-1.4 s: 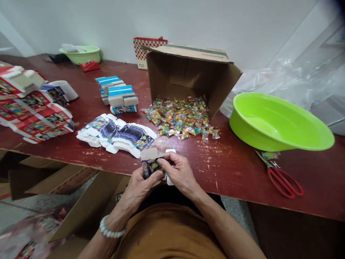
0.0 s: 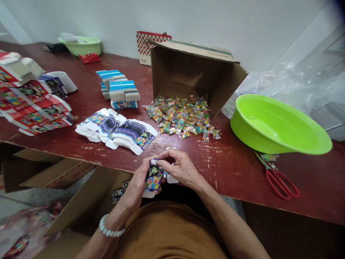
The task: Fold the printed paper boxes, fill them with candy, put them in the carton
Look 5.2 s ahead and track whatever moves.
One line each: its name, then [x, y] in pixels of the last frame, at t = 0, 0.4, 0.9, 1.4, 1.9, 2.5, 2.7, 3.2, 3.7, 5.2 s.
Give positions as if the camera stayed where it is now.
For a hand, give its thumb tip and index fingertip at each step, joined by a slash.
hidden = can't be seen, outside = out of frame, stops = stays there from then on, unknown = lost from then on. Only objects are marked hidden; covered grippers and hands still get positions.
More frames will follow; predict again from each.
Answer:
purple printed paper box: [154, 178] [154, 179] [160, 197] [137, 208] [156, 190] [152, 191] [150, 194] [145, 192] hidden hidden
purple printed paper box: [171, 165] [171, 165] [171, 165] [171, 165] [171, 165] [171, 165] [171, 165] [171, 165] [171, 164] [178, 187]
small clear candy packet: [216, 134] [216, 134] [211, 129] [211, 139] [162, 173] hidden hidden hidden hidden hidden
left hand: [150, 158]/[160, 156] [156, 162]/[161, 156] [162, 185]/[161, 178] [139, 208]/[143, 196] [161, 193]/[164, 178] [154, 174]/[158, 175] [149, 166]/[159, 170] [145, 165]/[157, 167] unknown
right hand: [157, 162]/[156, 162] [160, 163]/[160, 166] [203, 135]/[202, 130] [207, 136]/[211, 133] [164, 174]/[165, 171] [157, 180]/[157, 165] [157, 179]/[155, 180] [149, 179]/[149, 181] [170, 186]/[164, 170] [177, 186]/[177, 179]

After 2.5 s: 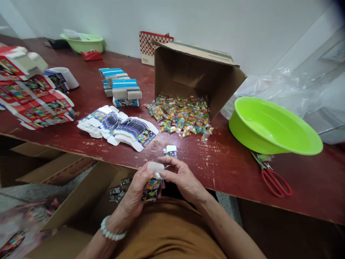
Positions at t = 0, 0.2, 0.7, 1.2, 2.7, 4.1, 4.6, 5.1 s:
purple printed paper box: [170, 156] [170, 156] [170, 156] [171, 161] [177, 183] [172, 190] [169, 198] [166, 192]
left hand: [156, 169]/[159, 170] [151, 161]/[160, 166] [146, 160]/[158, 163] unknown
right hand: [158, 174]/[158, 161] [158, 173]/[157, 174] [151, 173]/[151, 175] [169, 182]/[164, 167] [177, 181]/[176, 175] [174, 177]/[175, 174] [172, 181]/[173, 183] [171, 173]/[173, 175]

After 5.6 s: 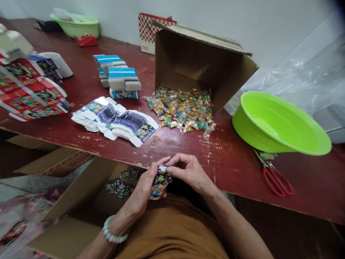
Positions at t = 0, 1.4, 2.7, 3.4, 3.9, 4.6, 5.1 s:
purple printed paper box: [160, 183] [162, 179] [136, 193] [162, 179] [161, 183] [150, 183] hidden
small clear candy packet: [206, 133] [206, 133] [201, 141] hidden hidden hidden hidden
left hand: [157, 161]/[168, 158] [159, 158]/[167, 154] [137, 191]/[136, 175] [162, 159]/[170, 168] [159, 155]/[172, 160] [154, 166]/[160, 158] [130, 152]/[123, 139]
right hand: [164, 170]/[168, 171] [165, 170]/[160, 169] [203, 134]/[203, 135] [175, 161]/[175, 153] [167, 169]/[166, 171] [155, 174]/[155, 172] [146, 130]/[155, 126]

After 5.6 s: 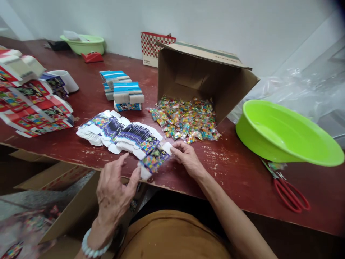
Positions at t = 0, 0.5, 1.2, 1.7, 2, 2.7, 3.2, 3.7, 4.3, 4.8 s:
purple printed paper box: [155, 160] [166, 192] [169, 178] [166, 191] [163, 190] [163, 187] [154, 215] [161, 189] [169, 186] [166, 191]
small clear candy packet: hidden [192, 141] [192, 141] [192, 141] [192, 141] [192, 141] [188, 138] [178, 155] hidden hidden
left hand: [138, 167]/[128, 154] [180, 199]/[179, 193] [171, 179]/[160, 163] [168, 177]/[163, 173] [164, 169]/[170, 178] [164, 166]/[167, 162] [153, 217]/[149, 208] [168, 187]/[167, 178] [176, 186]/[176, 177] [171, 171]/[166, 165]
right hand: [169, 147]/[170, 149] [175, 164]/[171, 161] [176, 169]/[175, 161] [168, 173]/[168, 165] [169, 169]/[169, 171] [171, 177]/[165, 179] [186, 126]/[186, 121] [183, 154]/[183, 150] [175, 176]/[173, 178] [169, 175]/[168, 176]

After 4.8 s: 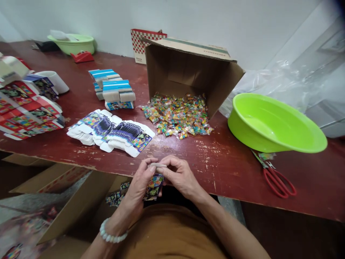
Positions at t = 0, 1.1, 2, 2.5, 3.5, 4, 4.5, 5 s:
purple printed paper box: [141, 141] [141, 141] [140, 143] [141, 173] [152, 176] [151, 188] stops
left hand: [158, 165]/[157, 161] [149, 162]/[165, 165] [106, 179]/[107, 173] [135, 173]/[149, 169] [154, 175]/[141, 160] [154, 174]/[149, 168] [145, 163]/[158, 162] [149, 164]/[160, 162]
right hand: [157, 169]/[157, 171] [154, 173]/[151, 175] [142, 141]/[151, 136] [152, 153]/[155, 154] [159, 167]/[158, 158] [154, 172]/[156, 163] [152, 171]/[152, 172] [157, 171]/[157, 176]

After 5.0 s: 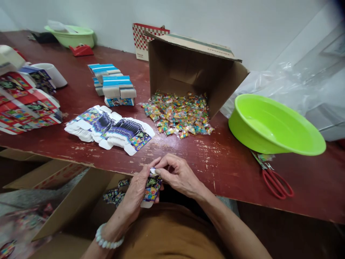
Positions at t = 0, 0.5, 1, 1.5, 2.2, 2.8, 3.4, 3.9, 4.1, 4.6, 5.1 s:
purple printed paper box: [151, 188] [147, 183] [143, 208] [126, 195] [152, 187] [151, 193] [149, 193] [119, 192] hidden hidden hidden
purple printed paper box: [140, 140] [140, 140] [140, 140] [140, 140] [140, 140] [140, 140] [140, 140] [140, 140] [139, 141] [138, 144] [143, 181]
small clear candy packet: [183, 135] [183, 135] [180, 132] [169, 143] [158, 173] hidden hidden hidden hidden hidden hidden
left hand: [150, 162]/[160, 161] [145, 159]/[155, 157] [143, 192]/[144, 192] [132, 197]/[139, 184] [161, 189]/[160, 175] [151, 164]/[161, 168] [145, 163]/[163, 163] [118, 182]/[121, 172] [111, 180]/[105, 168] [127, 155]/[121, 145] [149, 189]/[161, 182]
right hand: [157, 169]/[158, 175] [151, 173]/[150, 176] [178, 129]/[177, 125] [177, 135]/[175, 140] [158, 167]/[156, 170] [159, 175]/[156, 178] [157, 175]/[154, 181] [150, 141]/[151, 137] [142, 138]/[153, 133] [147, 138]/[154, 135] [153, 157]/[155, 157]

